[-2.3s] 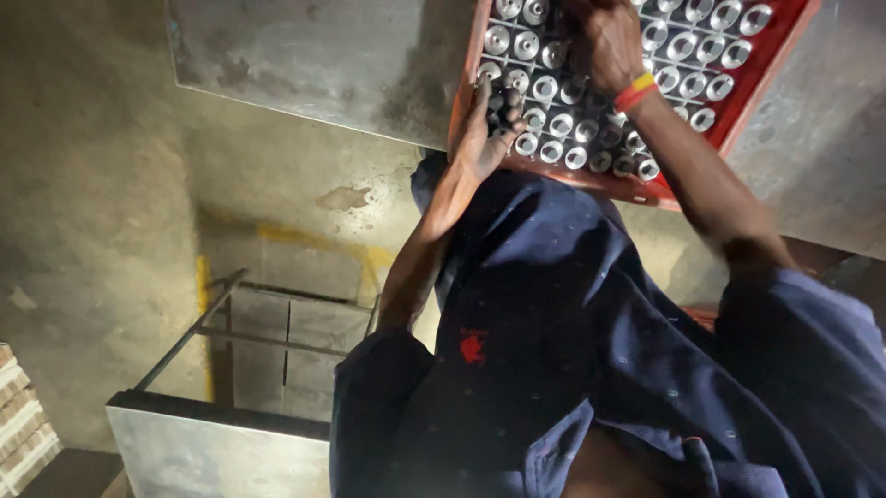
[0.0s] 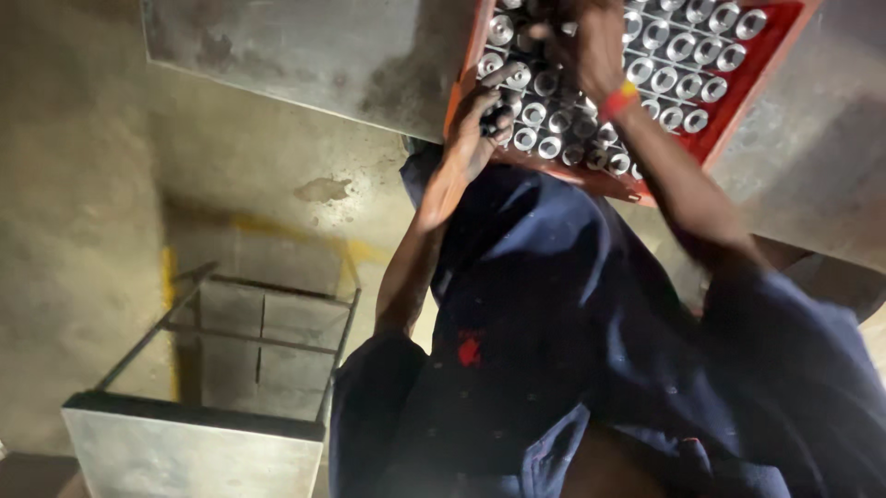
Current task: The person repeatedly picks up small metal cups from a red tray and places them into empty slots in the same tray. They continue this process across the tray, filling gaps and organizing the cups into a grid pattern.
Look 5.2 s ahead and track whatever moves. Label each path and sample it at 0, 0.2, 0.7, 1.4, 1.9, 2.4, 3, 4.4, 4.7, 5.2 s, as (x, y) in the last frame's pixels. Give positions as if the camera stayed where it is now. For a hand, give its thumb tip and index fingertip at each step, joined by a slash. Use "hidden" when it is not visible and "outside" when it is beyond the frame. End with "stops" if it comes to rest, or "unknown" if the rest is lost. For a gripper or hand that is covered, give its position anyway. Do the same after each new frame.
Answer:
bunch of small black parts: (494, 118) (507, 136) (504, 145) (486, 123) (504, 154) (467, 142) (469, 148) (484, 145) (487, 149) (445, 144)
left hand: (497, 97)/(512, 71) (515, 118)/(517, 90) (510, 123)/(508, 89) (485, 95)/(495, 70) (497, 124)/(498, 113) (458, 109)/(481, 102) (462, 126)/(477, 121) (478, 128)/(486, 116) (480, 122)/(482, 116) (423, 117)/(447, 119)

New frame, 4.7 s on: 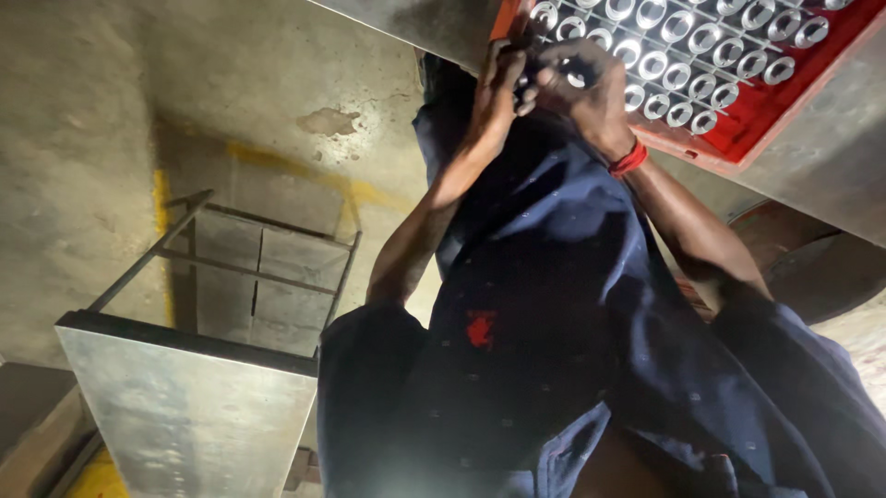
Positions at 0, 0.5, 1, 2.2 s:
bunch of small black parts: (523, 87) (477, 77) (527, 87) (490, 42)
left hand: (520, 53)/(523, 46) (455, 39)/(482, 45) (520, 40)/(536, 39) (479, 4)/(491, 4)
right hand: (542, 71)/(547, 54) (525, 62)/(521, 55) (540, 62)/(542, 40) outside

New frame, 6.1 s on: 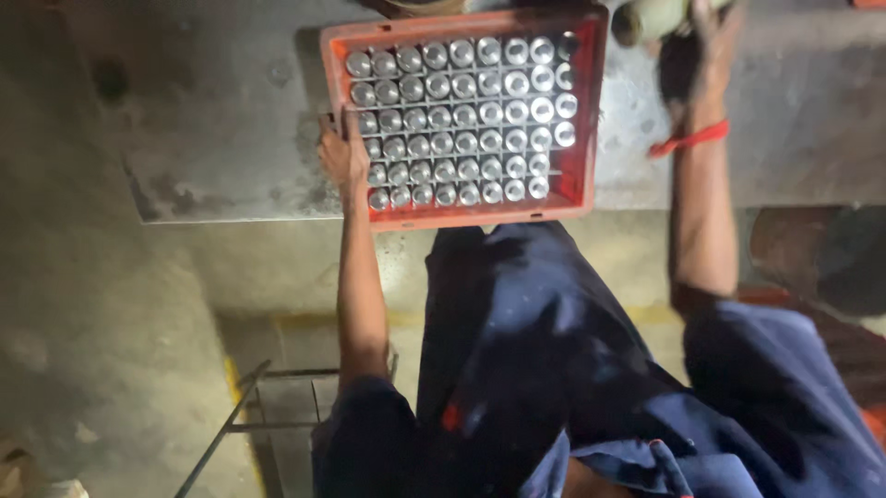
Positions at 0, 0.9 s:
olive-grey cylindrical tool: (653, 18) (626, 124)
right hand: outside (605, 132)/(645, 99)

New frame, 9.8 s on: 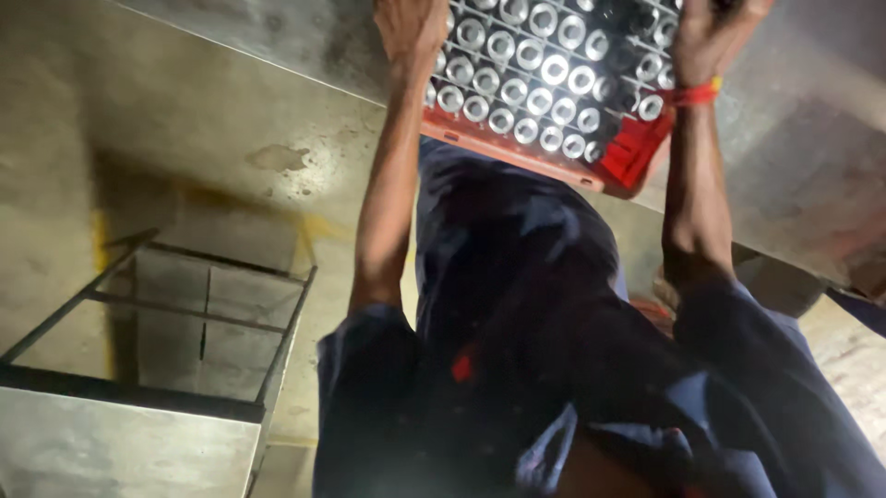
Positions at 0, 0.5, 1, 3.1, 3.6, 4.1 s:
olive-grey cylindrical tool: hidden hidden (654, 26) (509, 129) (530, 119) (519, 58)

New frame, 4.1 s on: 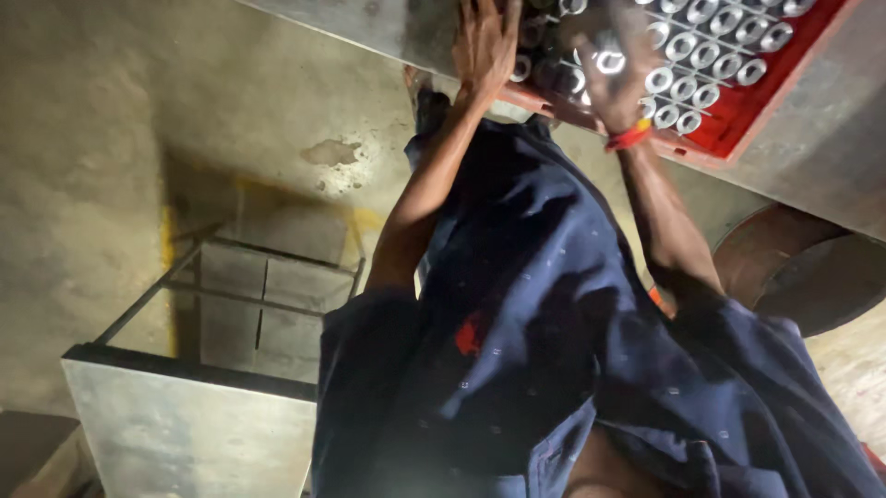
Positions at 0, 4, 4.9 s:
olive-grey cylindrical tool: (604, 28) (627, 48) outside
left hand: outside (478, 6)/outside outside
right hand: (571, 34)/outside (606, 42)/outside outside

